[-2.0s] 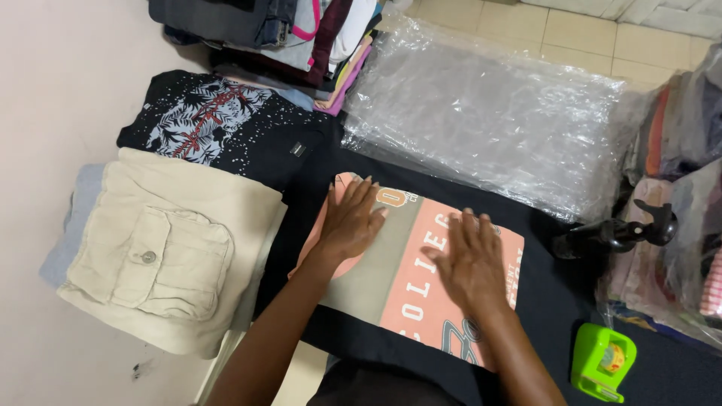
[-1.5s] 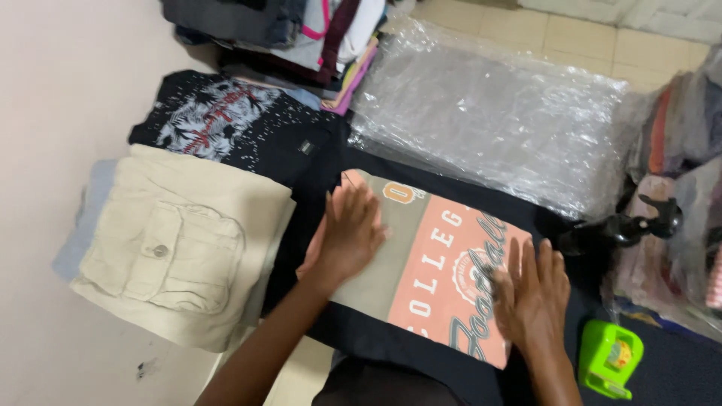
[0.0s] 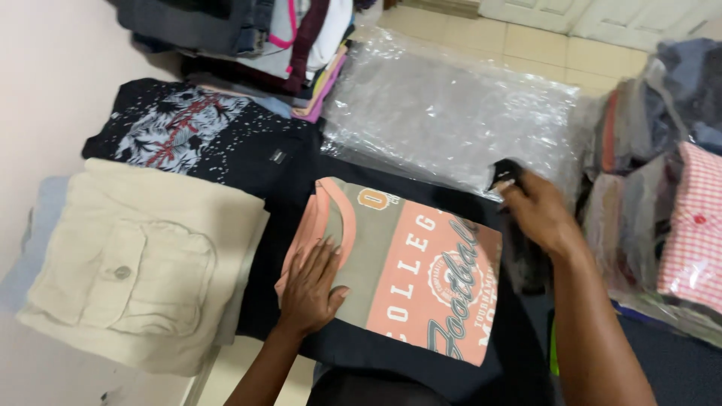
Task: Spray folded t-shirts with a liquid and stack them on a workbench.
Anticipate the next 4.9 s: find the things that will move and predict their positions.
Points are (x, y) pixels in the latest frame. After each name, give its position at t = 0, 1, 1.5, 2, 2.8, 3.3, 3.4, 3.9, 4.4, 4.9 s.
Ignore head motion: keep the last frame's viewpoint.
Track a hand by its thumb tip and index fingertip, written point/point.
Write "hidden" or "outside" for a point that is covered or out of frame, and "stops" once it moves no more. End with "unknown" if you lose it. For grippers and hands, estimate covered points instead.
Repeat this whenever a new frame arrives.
black spray bottle: (522, 233) (418, 264) (405, 294) (492, 334) outside (481, 389) (519, 387) (535, 291) (476, 236) (517, 230)
left hand: (346, 286)/(333, 248) (267, 301)/(255, 274) (265, 307)/(265, 271) (359, 269)/(367, 245) (494, 297)/(504, 260) (500, 300)/(508, 259) (501, 300)/(505, 255) (505, 301)/(498, 257) (508, 298)/(502, 260) (505, 295)/(505, 255)
right hand: (501, 189)/(501, 186) (368, 233)/(368, 226) (351, 266)/(349, 255) (461, 291)/(459, 279) (478, 394)/(476, 349) (466, 385)/(469, 338) (500, 361)/(506, 331) (514, 251)/(506, 245) (423, 222)/(421, 207) (489, 216)/(491, 191)

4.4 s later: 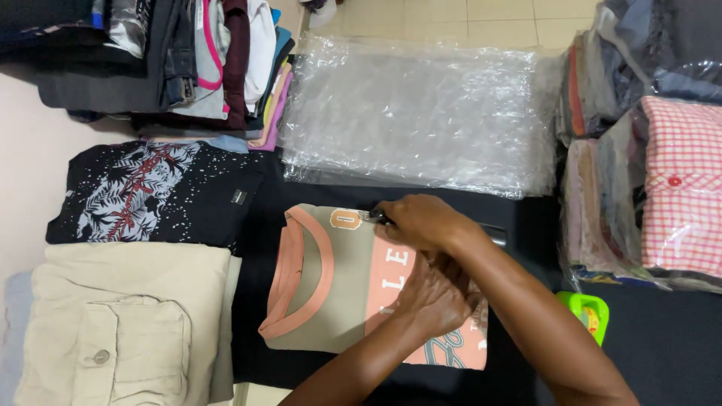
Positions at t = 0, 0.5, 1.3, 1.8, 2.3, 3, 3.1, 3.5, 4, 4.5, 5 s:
black spray bottle: (442, 229) (483, 215) (567, 183) (567, 191) stops
black t-shirt with white leaf print and red script: (155, 194) (155, 194) (155, 194) (155, 194) (155, 194) (155, 194) (155, 194) (155, 194) (155, 194) (155, 194) (174, 185)
left hand: (480, 290)/(469, 251) (480, 285)/(474, 243) (483, 223)/(481, 215) (459, 218)/(464, 201) (435, 218)/(428, 191) (102, 213)/(92, 212) (98, 223)/(95, 226) (101, 219)/(100, 222) (75, 220)/(65, 215) (55, 219)/(33, 204) (106, 210)/(95, 211)
right hand: (380, 231)/(379, 213) (443, 211)/(442, 183) (548, 187)/(623, 168) (443, 276)/(479, 236) (444, 278)/(463, 245) (302, 237)/(297, 219) (276, 231)/(269, 212) (243, 223)/(232, 211) (245, 226)/(236, 214) stops

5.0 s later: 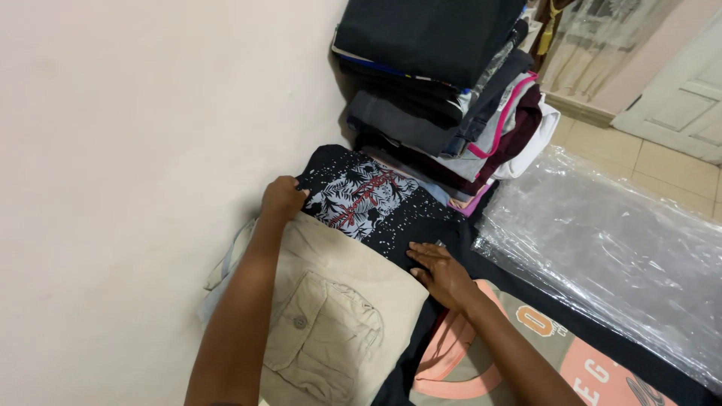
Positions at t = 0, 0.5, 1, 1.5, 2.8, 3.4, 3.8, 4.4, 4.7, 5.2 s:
black t-shirt with white leaf print and red script: (376, 204) (382, 207) (401, 205) (478, 249) (641, 276) (579, 387) outside outside outside outside
left hand: (306, 192)/(296, 188) (321, 169)/(327, 172) (373, 155)/(378, 157) (519, 228)/(532, 216) (476, 336)/(479, 335) (545, 315)/(589, 320) (493, 309)/(535, 310) (470, 377)/(463, 318) outside/(465, 331) outside/(446, 342)
right hand: (414, 272)/(410, 254) (413, 272)/(410, 247) (416, 268)/(418, 236) (518, 250)/(550, 183) outside outside outside outside outside outside

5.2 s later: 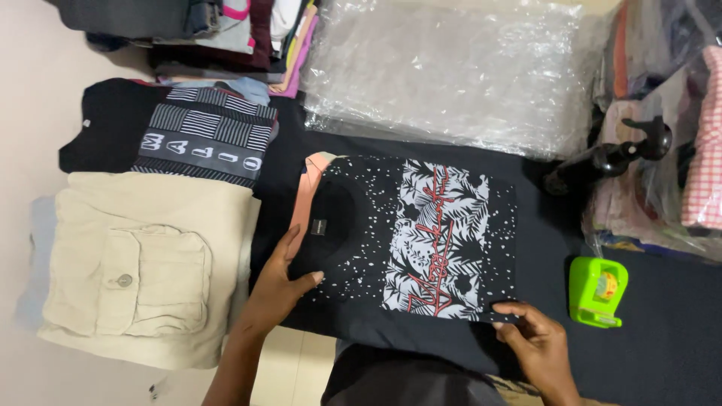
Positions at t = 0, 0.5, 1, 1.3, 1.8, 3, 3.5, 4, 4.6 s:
left hand: (319, 276)/(301, 225) (317, 190)/(310, 173) (345, 161)/(344, 156) (333, 159)/(332, 162) (330, 155)/(332, 157) (328, 226)/(317, 193) (307, 299)/(305, 280) (290, 281)/(286, 293) (320, 266)/(321, 251)
right hand: (499, 326)/(495, 308) (516, 251)/(518, 235) (494, 180)/(495, 176) (493, 178)/(495, 178) (504, 186)/(510, 171) (466, 291)/(484, 259) (477, 316)/(482, 300) (485, 314)/(487, 315) (471, 303)/(475, 285)

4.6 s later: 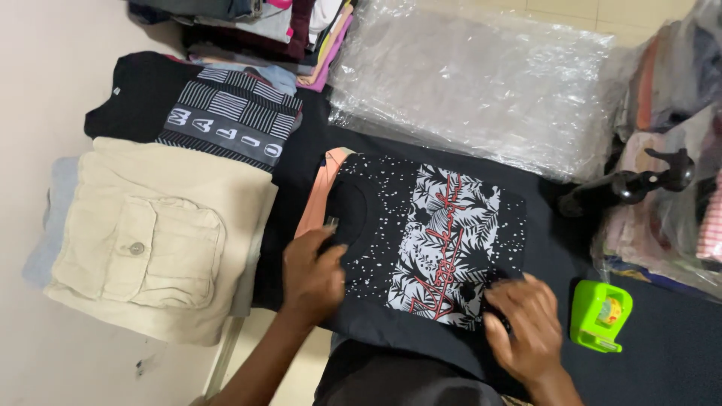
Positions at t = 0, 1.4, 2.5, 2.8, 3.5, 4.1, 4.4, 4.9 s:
black spray bottle: (618, 189) (618, 189) (618, 189) (618, 189) (618, 189) (618, 189) (628, 189) (541, 204)
left hand: (337, 260)/(341, 246) (377, 170)/(369, 162) (460, 208)/(460, 180) (459, 206)/(455, 176) (534, 200)/(525, 197) (524, 217)/(523, 185) (518, 284)/(514, 230) (511, 291)/(509, 243)
right hand: (487, 312)/(492, 294) (516, 195)/(518, 195) (456, 249)/(480, 217) (484, 300)/(513, 268) (507, 331)/(507, 322) (592, 215)/(681, 209) (620, 175)/(702, 168) (518, 170)/(524, 143)

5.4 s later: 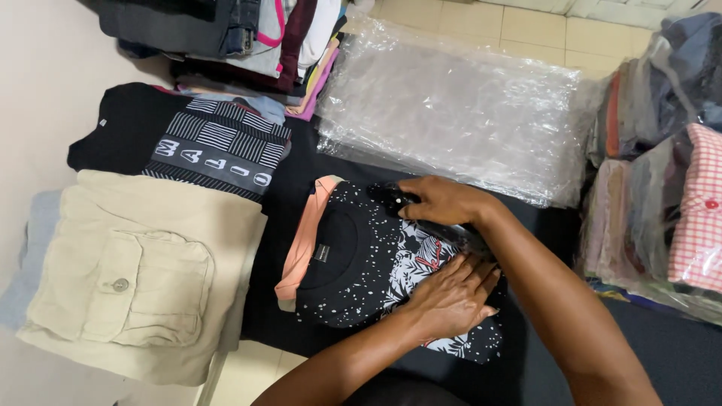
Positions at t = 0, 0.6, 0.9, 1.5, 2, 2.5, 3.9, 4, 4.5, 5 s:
black spray bottle: (442, 226) (524, 256) (543, 282) (533, 372) (483, 373) (406, 337) (536, 390) (539, 372) (429, 268) (448, 268)
left hand: (495, 312)/(494, 270) (495, 313)/(494, 272) (489, 309)/(489, 276) (350, 258)/(344, 231) (321, 292)/(305, 280) (316, 302)/(304, 290) (311, 287)/(305, 273) (316, 257)/(309, 243) (347, 189)/(333, 188) (339, 181)/(333, 186)
right hand: (404, 215)/(397, 190) (486, 239)/(478, 226) (515, 262)/(504, 244) (506, 350)/(491, 313) (449, 355)/(434, 316) (360, 322)/(355, 295) (508, 354)/(493, 319) (509, 333)/(494, 301) (398, 235)/(390, 220) (416, 230)/(408, 216)

